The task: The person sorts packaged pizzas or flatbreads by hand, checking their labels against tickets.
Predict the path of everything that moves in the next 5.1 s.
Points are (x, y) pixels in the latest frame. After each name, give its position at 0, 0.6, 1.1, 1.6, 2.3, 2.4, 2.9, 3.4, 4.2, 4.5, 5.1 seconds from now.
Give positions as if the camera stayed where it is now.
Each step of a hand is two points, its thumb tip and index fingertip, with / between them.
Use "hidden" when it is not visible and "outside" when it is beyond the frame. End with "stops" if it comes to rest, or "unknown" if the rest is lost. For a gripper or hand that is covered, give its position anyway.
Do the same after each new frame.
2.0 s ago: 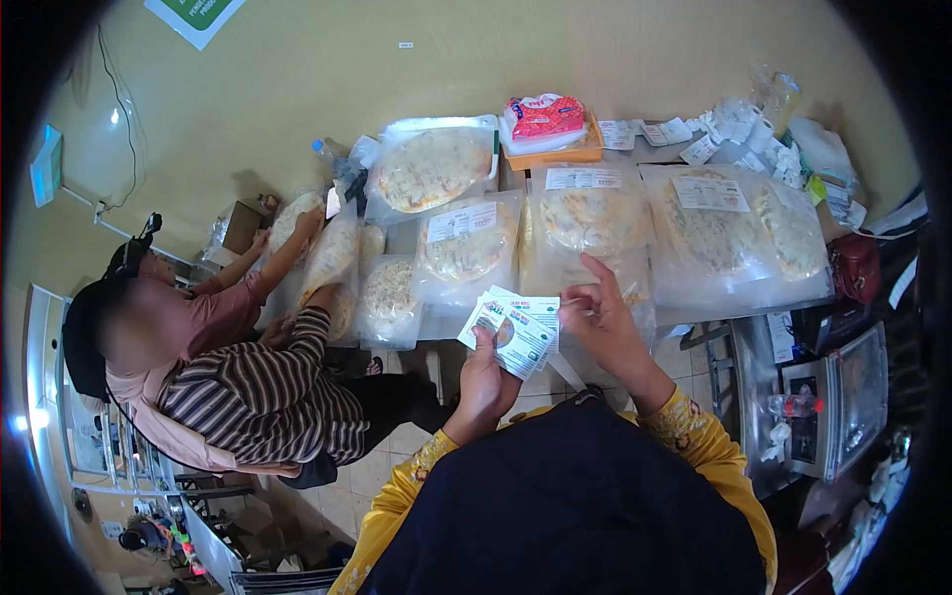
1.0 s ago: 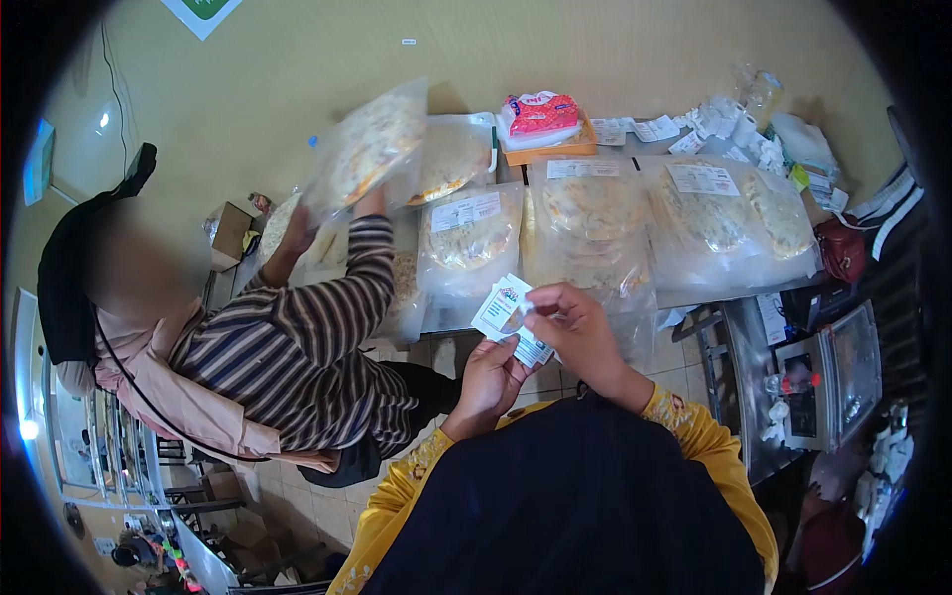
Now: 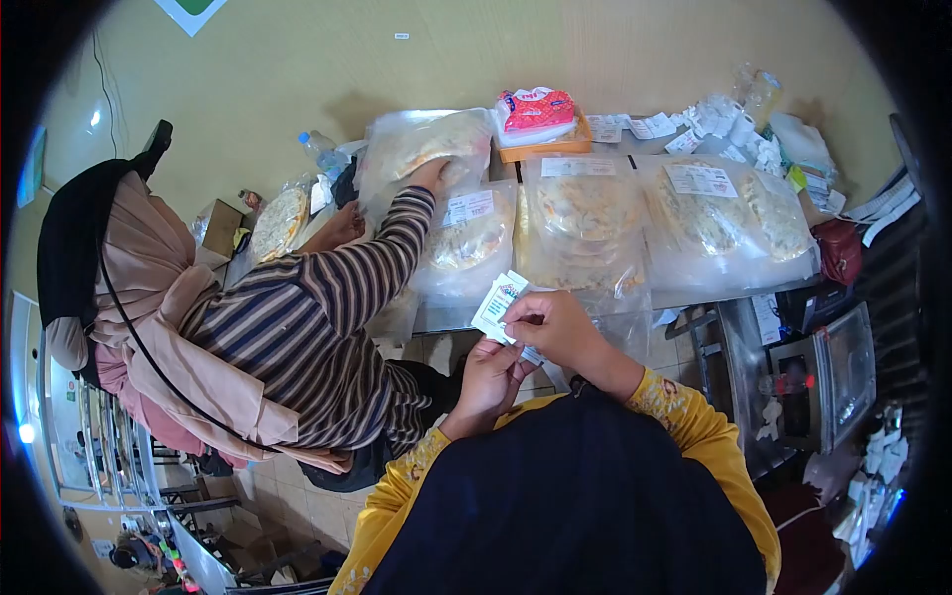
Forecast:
bunch of printed pizza labels: (501, 309) (503, 306) (505, 314) (503, 322) (492, 354) (493, 360) (488, 386) (495, 381) (409, 395) (378, 405) (387, 401)
white backing paper strip: (555, 375) hidden hidden hidden hidden hidden hidden hidden (440, 323) (423, 331) (402, 229)
left hand: (517, 342)/(524, 321) (522, 335)/(526, 315) (524, 340)/(530, 322) (514, 348)/(518, 324) (480, 377)/(490, 353) (479, 385)/(490, 361) (481, 405)/(490, 384) (488, 402)/(497, 383) (408, 417)/(409, 387) (376, 422)/(381, 399) (384, 414)/(387, 398)
right hand: (512, 329)/(510, 322) (509, 322)/(506, 316) (510, 329)/(518, 319) (519, 327)/(523, 314) (512, 318)/(492, 332) (508, 322)/(489, 336) (478, 337)/(468, 336) (497, 332)/(488, 327) (434, 309)/(424, 296) (412, 317)/(400, 300) (444, 222)/(418, 175)

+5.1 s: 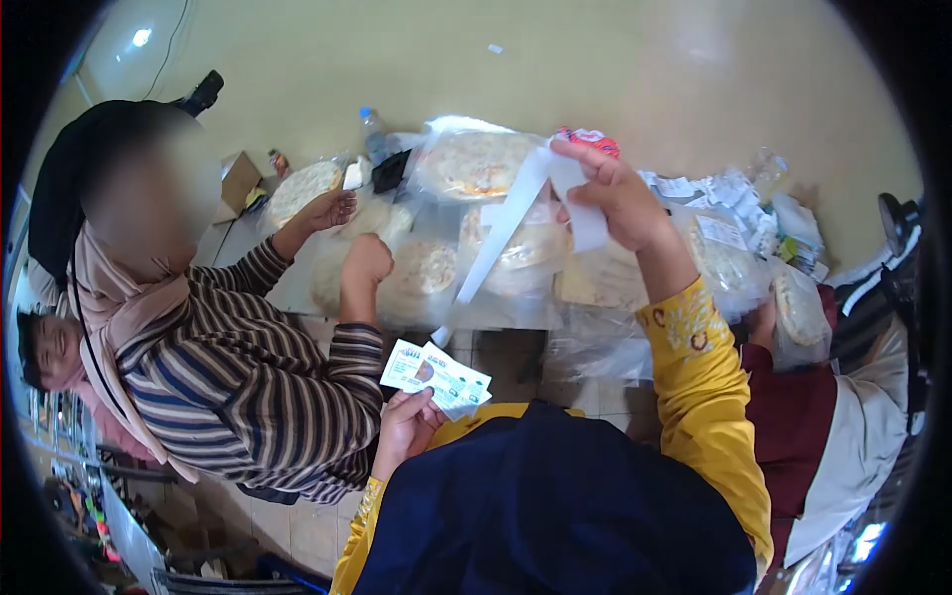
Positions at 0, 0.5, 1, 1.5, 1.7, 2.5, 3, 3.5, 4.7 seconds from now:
bunch of printed pizza labels: (434, 378) (439, 379) (459, 360) (454, 342) (449, 355) (356, 433) (362, 402) (375, 361) (402, 377)
white backing paper strip: (528, 193) (698, 87) (680, 143) (651, 179) hidden hidden hidden hidden hidden
left hand: (428, 391)/(434, 375) (430, 393)/(436, 370) (456, 376)/(456, 358) (452, 357)/(453, 344) (446, 374)/(447, 361) (354, 452)/(354, 438) (353, 423)/(359, 411) (358, 381)/(363, 374) (399, 381)/(402, 371)
right hand: (574, 196)/(554, 153) (748, 63)/(753, 32) (712, 106)/(714, 80) (643, 163)/(644, 146) (545, 228)/(536, 215) (368, 428)/(369, 414) (379, 393)/(382, 387) (407, 343)/(409, 340) (418, 370)/(421, 371)

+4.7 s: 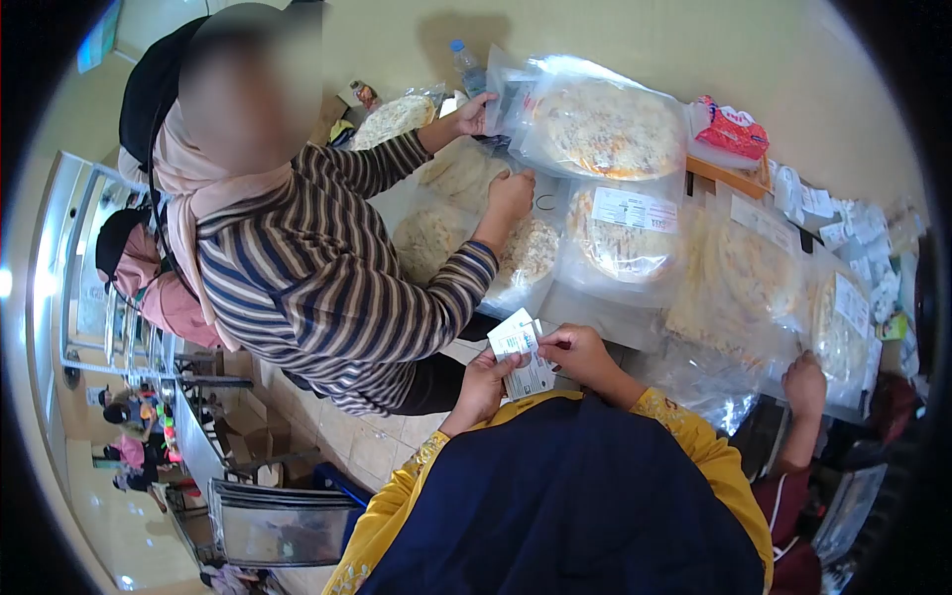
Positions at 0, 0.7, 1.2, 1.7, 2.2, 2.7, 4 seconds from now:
bunch of printed pizza labels: (521, 354) (488, 375) (464, 389) (448, 387) (429, 384) (432, 386) (432, 358)
single printed pizza label: hidden hidden hidden (476, 345) (492, 340) (494, 297) (482, 295)
left hand: (517, 357)/(520, 345) (481, 380)/(488, 370) (462, 402)/(470, 379) (446, 399)/(449, 372) (422, 387)/(431, 372) (423, 391)/(433, 379) (427, 363)/(430, 355)
right hand: (541, 350)/(542, 350) (512, 373)/(514, 371) (489, 381)/(487, 369) (489, 358)/(492, 354) (499, 355)/(502, 352) (486, 313)/(489, 308) (487, 308)/(485, 305)

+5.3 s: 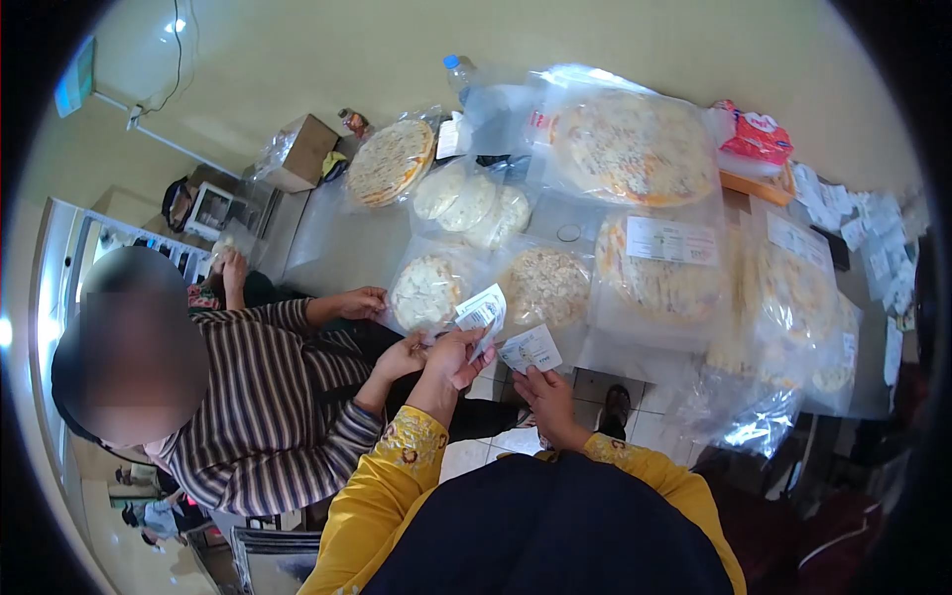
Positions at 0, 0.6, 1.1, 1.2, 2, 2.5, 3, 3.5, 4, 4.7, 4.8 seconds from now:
bunch of printed pizza labels: (480, 317) (488, 311) (494, 315) (500, 323) (467, 333) (450, 404) (614, 510) (693, 488) (687, 396) (627, 413) (597, 418)
small bagged pizza with pale toppings: (544, 289) (550, 287) (543, 282) (540, 286) (557, 317) (554, 401) (712, 464) (823, 450) (859, 381) (851, 357) (851, 357)
single printed pizza label: (530, 351) (543, 289) (539, 279) (533, 279) (565, 309) (635, 375) (720, 465) (830, 444) (864, 372) (854, 344) (854, 344)
left hand: (479, 328)/(485, 321) (487, 332)/(490, 322) (494, 337)/(494, 337) (494, 336)/(496, 328) (469, 355)/(467, 346) (447, 433)/(448, 417) (594, 526)/(615, 510) (680, 503)/(688, 493) (681, 411)/(685, 390) (621, 422)/(627, 404) (591, 426)/(598, 411)
right hand: (532, 370)/(525, 363) (541, 299)/(533, 297) (531, 350)/(530, 358) (564, 360)/(566, 370) (585, 366)/(581, 374) (619, 414)/(597, 394) (755, 487)/(755, 450) (833, 490)/(841, 447) (866, 406)/(865, 381) (664, 422)/(671, 398) (620, 425)/(626, 403)

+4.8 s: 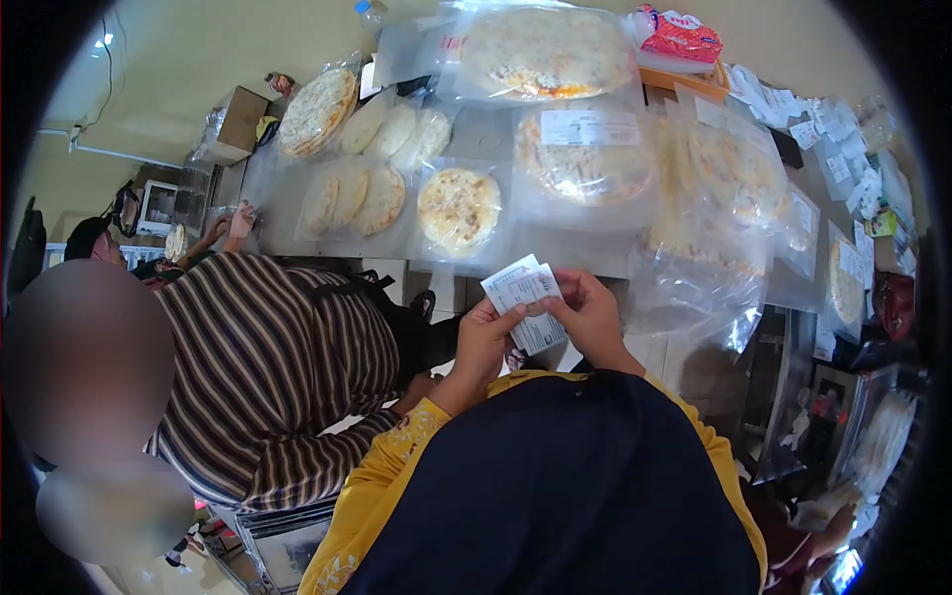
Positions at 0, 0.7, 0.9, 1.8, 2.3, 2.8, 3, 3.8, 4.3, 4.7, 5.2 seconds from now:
bunch of printed pizza labels: (525, 297) (455, 303) (425, 292) (411, 245) (409, 244) (416, 251) (422, 257) (395, 298) (425, 242) (478, 206) (487, 227)
small bagged pizza with brown toppings: (458, 207) (458, 207) (458, 207) (458, 207) (455, 206) (452, 205) (448, 205) (557, 335) (856, 292) (801, 215) (782, 163)
single printed pizza label: hidden (486, 327) (480, 336) (454, 285) (460, 243) (460, 200) (457, 200) hidden hidden (813, 216) hidden
left hand: (520, 306)/(526, 291) (448, 310)/(458, 302) (416, 295)/(431, 282) (394, 253)/(411, 245) (391, 252)/(411, 245) (402, 258)/(419, 250) (409, 264)/(424, 256) (391, 317)/(396, 296) (424, 262)/(427, 243) (492, 237)/(479, 213) (493, 256)/(493, 235)
right hand: (549, 301)/(553, 279) (500, 321)/(506, 320) (495, 333)/(501, 333) (471, 289)/(474, 293) (468, 259)/(465, 257) (471, 225)/(469, 224) (471, 240)/(465, 237) (619, 326)/(589, 315) (881, 298)/(870, 278) (825, 248)/(814, 240) (712, 213)/(698, 203)

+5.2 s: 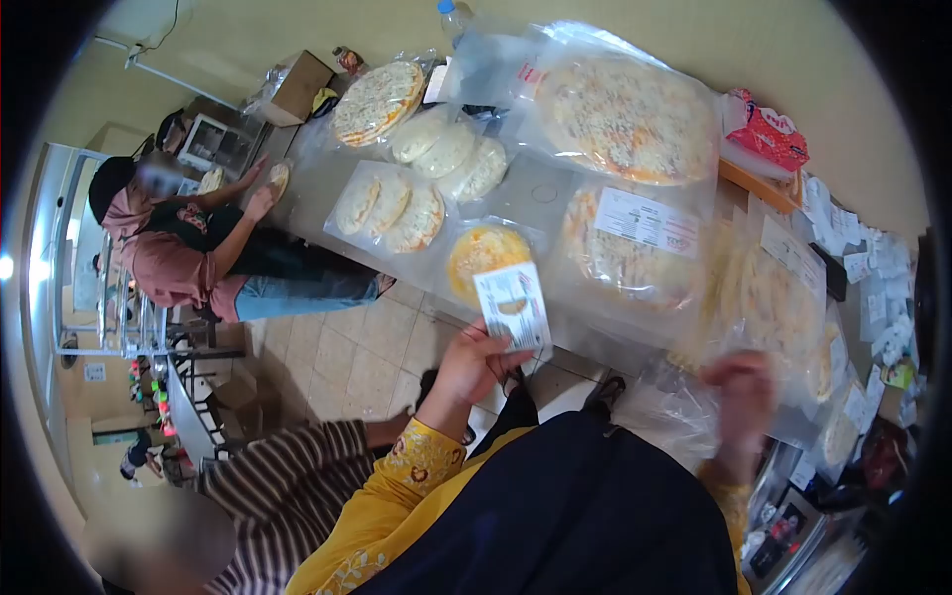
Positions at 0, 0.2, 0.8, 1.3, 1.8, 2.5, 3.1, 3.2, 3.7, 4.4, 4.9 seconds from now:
bunch of printed pizza labels: (512, 308) (488, 363) (467, 381) (456, 328) (484, 263) (490, 262) (494, 267) (487, 272) (423, 343) (836, 364) hidden
small bagged yellow cheese pizza: (489, 260) (489, 260) (489, 260) (488, 266) (491, 265) (498, 273) (502, 275) (496, 278) (478, 333) (808, 344) (835, 357)
left hand: (508, 341)/(515, 316) (473, 378)/(490, 359) (433, 313)/(438, 291) (443, 294)/(446, 285) (428, 302)/(436, 293) (444, 296)/(449, 313) (447, 305)/(457, 318) (437, 306)/(448, 317) (354, 366)/(374, 377) (657, 432)/(678, 418) (509, 347)/(524, 337)
right hand: (737, 385)/(728, 367) (502, 374)/(496, 361) (476, 387)/(471, 381) (466, 346)/(465, 335) (475, 283)/(491, 274) (473, 284)/(487, 279) (515, 319)/(516, 327) (514, 327)/(512, 331) (500, 480)/(501, 428) (841, 434)/(853, 373) (857, 365)/(847, 337)

